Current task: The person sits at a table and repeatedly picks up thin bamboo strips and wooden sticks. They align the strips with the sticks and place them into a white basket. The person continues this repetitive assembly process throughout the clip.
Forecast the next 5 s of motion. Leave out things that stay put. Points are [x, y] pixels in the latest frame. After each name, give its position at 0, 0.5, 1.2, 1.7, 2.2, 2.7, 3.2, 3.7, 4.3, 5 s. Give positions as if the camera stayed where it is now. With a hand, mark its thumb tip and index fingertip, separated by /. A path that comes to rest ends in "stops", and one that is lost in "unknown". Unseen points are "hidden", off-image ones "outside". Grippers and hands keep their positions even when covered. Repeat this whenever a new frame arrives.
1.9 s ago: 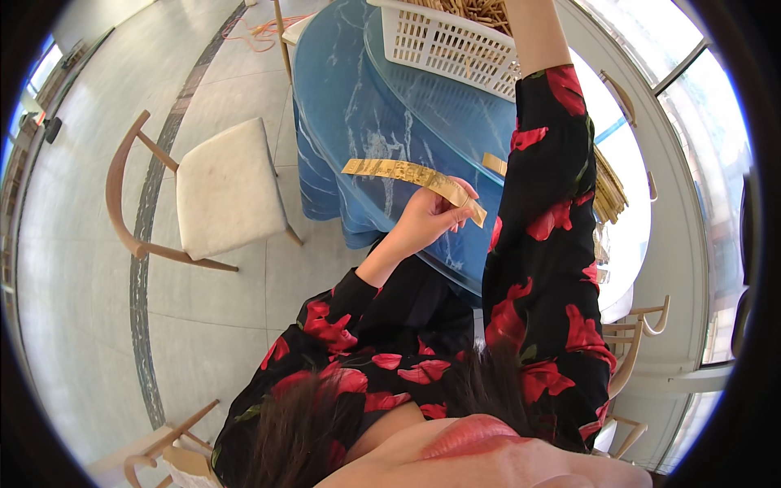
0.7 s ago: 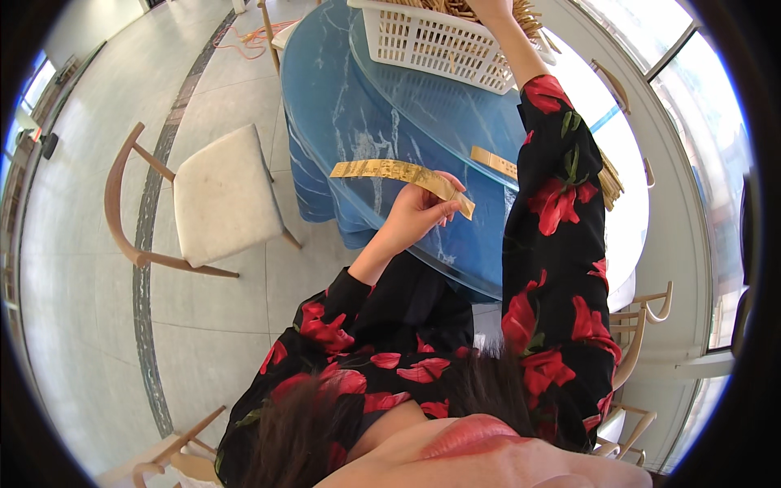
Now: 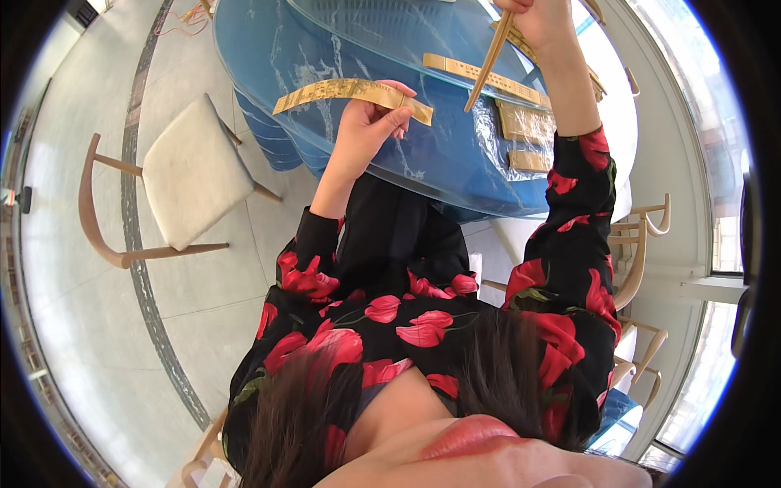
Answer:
gold paper chopstick sleeve: [351, 88] [340, 88] [335, 92] [348, 94] [386, 70] [416, 78] [417, 97] [416, 114] [369, 65] [352, 72]
pair of wooden chopsticks: [500, 34] [483, 71] [479, 125] [472, 137] [448, 205] [424, 220] [433, 230] [427, 229] [397, 165] [401, 182]
left hand: [410, 110]/[412, 95] [384, 101]/[390, 86] [375, 112]/[377, 85] [385, 117]/[389, 90] [404, 115]/[417, 100] [408, 147]/[402, 137] [413, 178]/[411, 176] [423, 139]/[445, 146] [387, 103]/[398, 131] [356, 80]/[385, 75]
right hand: outside [481, 18]/[461, 44] [447, 135]/[478, 132] [440, 144]/[455, 137] [427, 165]/[412, 132] [420, 170]/[410, 140] [430, 169]/[422, 141] [418, 171]/[422, 185] [409, 221]/[404, 240] [417, 230]/[403, 237]

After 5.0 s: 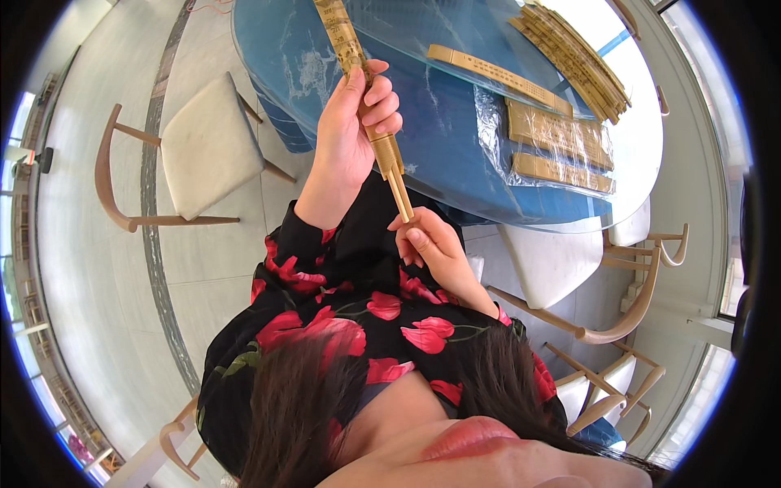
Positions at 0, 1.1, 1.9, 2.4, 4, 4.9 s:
gold paper chopstick sleeve: [351, 59] [487, 46] hidden hidden hidden hidden
gold paper chopstick sleeve: [504, 76] [504, 76] [504, 76] [504, 76] [471, 60] [470, 60]
left hand: [355, 67]/[385, 64] [432, 128]/[449, 122] [418, 135]/[433, 130] [438, 111]/[447, 108] [428, 33]/[432, 34] [427, 35]/[433, 32]
right hand: [407, 224]/[393, 230] [539, 150]/[522, 147] [503, 65]/[507, 54] [474, 67]/[477, 61] stops

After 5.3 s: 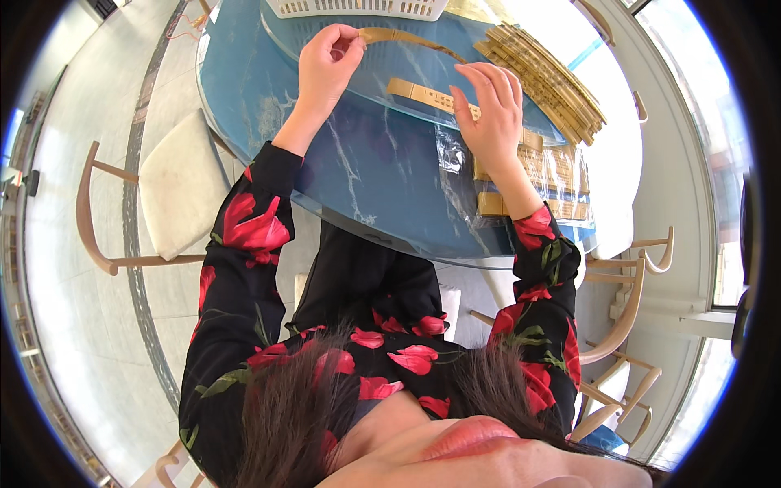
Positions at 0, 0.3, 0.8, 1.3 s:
gold paper chopstick sleeve: [417, 40] [423, 89] [442, 63] [422, 107]
left hand: [362, 43]/[363, 40] [366, 113]/[370, 112] [413, 174]/[411, 172] [411, 177]/[410, 174]
right hand: [454, 91]/[462, 77] [422, 124]/[441, 116] [420, 125]/[414, 131] [419, 127]/[414, 139]

